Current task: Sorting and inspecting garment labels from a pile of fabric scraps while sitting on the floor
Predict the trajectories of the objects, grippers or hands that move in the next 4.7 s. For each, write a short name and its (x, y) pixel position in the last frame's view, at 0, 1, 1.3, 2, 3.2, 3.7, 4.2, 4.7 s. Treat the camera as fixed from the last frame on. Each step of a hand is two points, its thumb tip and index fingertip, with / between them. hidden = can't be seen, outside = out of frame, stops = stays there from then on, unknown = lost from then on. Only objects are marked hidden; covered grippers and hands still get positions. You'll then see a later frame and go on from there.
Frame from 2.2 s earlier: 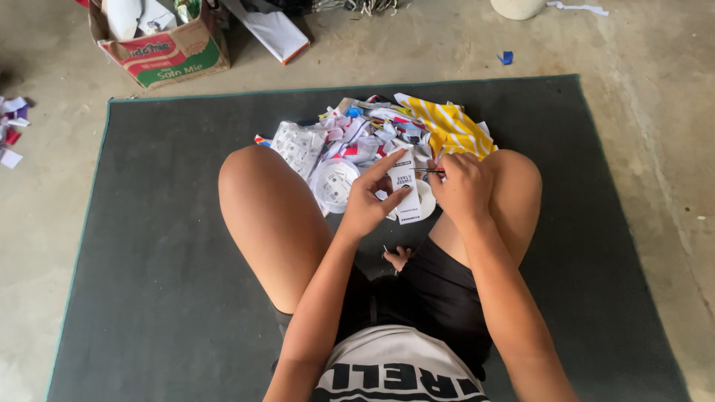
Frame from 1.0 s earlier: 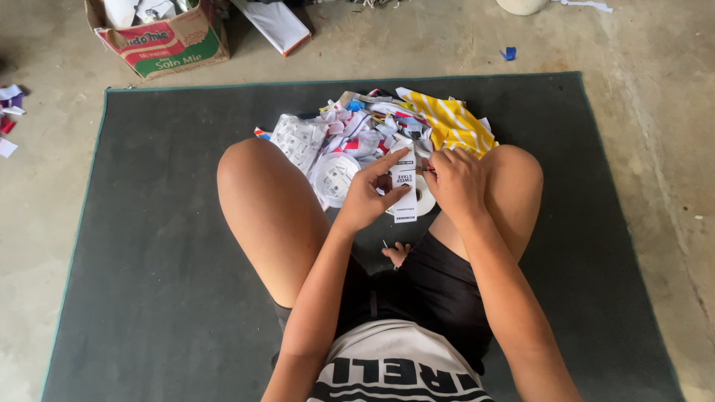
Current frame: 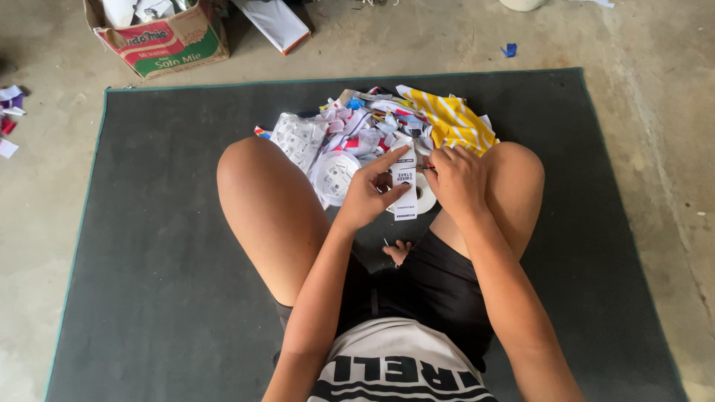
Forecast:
red and black thread snips: (427, 166) (426, 167) (426, 167) (424, 167) (444, 150) (459, 142) (466, 144) (473, 150)
white printed label strip: (404, 183) (404, 184) (405, 184) (405, 183) (408, 158) (427, 151) (428, 159) (431, 161)
small white garment label: hidden hidden hidden hidden (407, 197) (385, 188) hidden hidden
left hand: (406, 188)/(406, 147) (406, 188)/(405, 149) (406, 187)/(406, 148) (407, 187)/(407, 148) (409, 190)/(410, 149) (381, 174)/(369, 135) (338, 174)/(339, 171) (314, 180)/(317, 176)
right hand: (431, 168)/(436, 168) (429, 170)/(438, 171) (429, 169)/(438, 170) (429, 170)/(435, 169) (424, 158)/(426, 161) (437, 148)/(439, 148) (442, 149)/(447, 147) (447, 154)/(455, 152)

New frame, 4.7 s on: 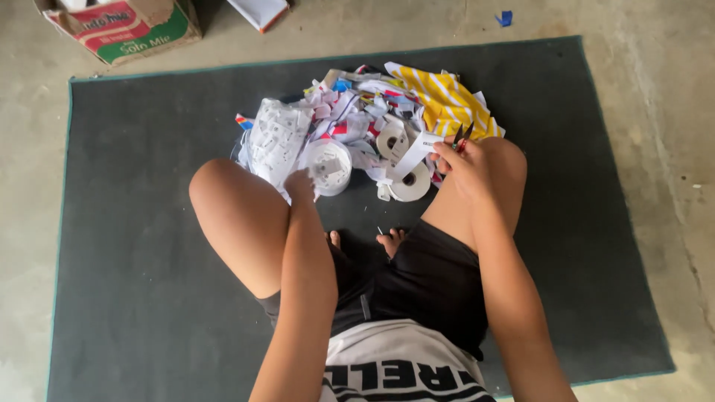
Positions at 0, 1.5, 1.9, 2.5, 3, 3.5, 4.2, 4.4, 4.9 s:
red and black thread snips: (460, 140) (423, 185) (419, 219) (432, 223) (432, 209) (427, 201) (429, 145) (428, 141) (419, 150)
white printed label strip: (418, 152) (391, 186) (389, 202) (394, 206) (398, 199) (385, 191) (375, 174) (377, 169) (372, 168)
left hand: (299, 172)/(302, 167) (390, 176)/(383, 146) (383, 184)/(376, 156) (393, 205)/(379, 165) (384, 190)/(382, 170) (383, 190)/(377, 163) (377, 181)/(358, 140) (371, 164)/(352, 139) (372, 157)/(366, 136)
right hand: (434, 145)/(442, 142) (402, 198)/(409, 201) (394, 233)/(403, 232) (413, 240)/(417, 236) (413, 224)/(415, 219) (403, 213)/(404, 207) (407, 154)/(418, 154) (415, 148)/(425, 141) (411, 160)/(421, 154)

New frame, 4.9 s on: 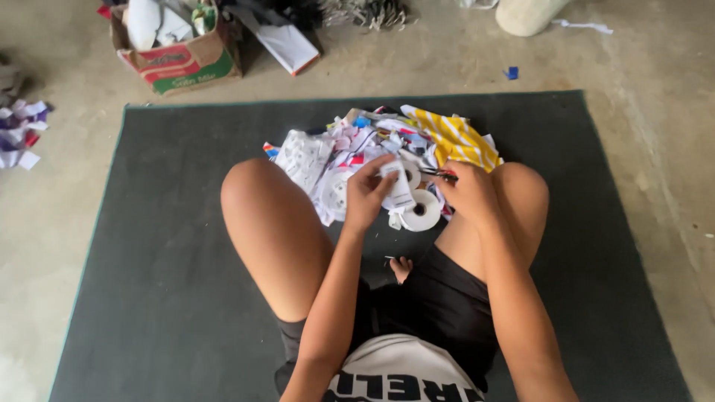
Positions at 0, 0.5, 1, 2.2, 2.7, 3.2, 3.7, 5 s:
white printed label strip: (397, 186) (409, 191) stops
left hand: (397, 176)/(393, 157) (416, 194)/(411, 166) stops

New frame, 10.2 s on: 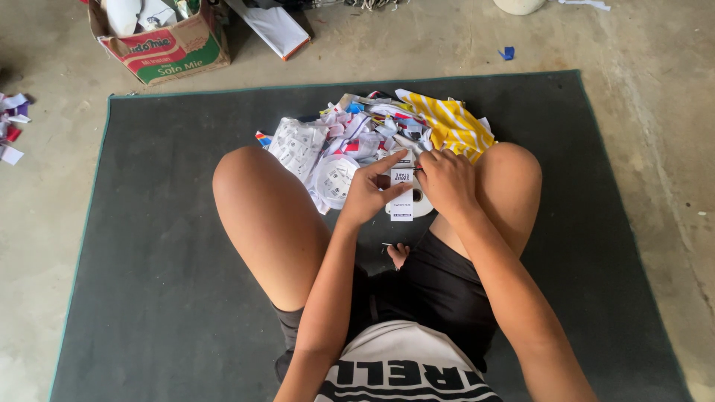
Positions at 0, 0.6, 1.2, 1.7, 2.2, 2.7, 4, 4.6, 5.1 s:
red and black thread snips: (419, 169) (433, 157) (443, 142) (449, 169) (455, 163) (450, 147) (428, 200) (461, 154) (435, 163)
white printed label strip: (401, 185) (390, 157) (410, 164) (423, 174) (426, 167) (418, 166) (397, 176) (404, 174) (413, 179)
small white garment label: hidden (391, 194) (371, 189) hidden hidden hidden hidden hidden hidden
left hand: (407, 188)/(403, 154) (395, 186)/(389, 150) (369, 177)/(349, 157) (337, 176)/(336, 180) (326, 163)/(320, 184) (400, 173)/(408, 172) (400, 164)/(391, 126) (409, 177)/(403, 137) (415, 179)/(413, 136)
right hand: (421, 171)/(427, 168) (415, 159)/(431, 167) (424, 155)/(431, 155) (428, 178)/(433, 178) (431, 173)/(435, 169) (428, 155)/(434, 155) (407, 216)/(417, 216) (444, 161)/(451, 152) (437, 164)/(443, 165)

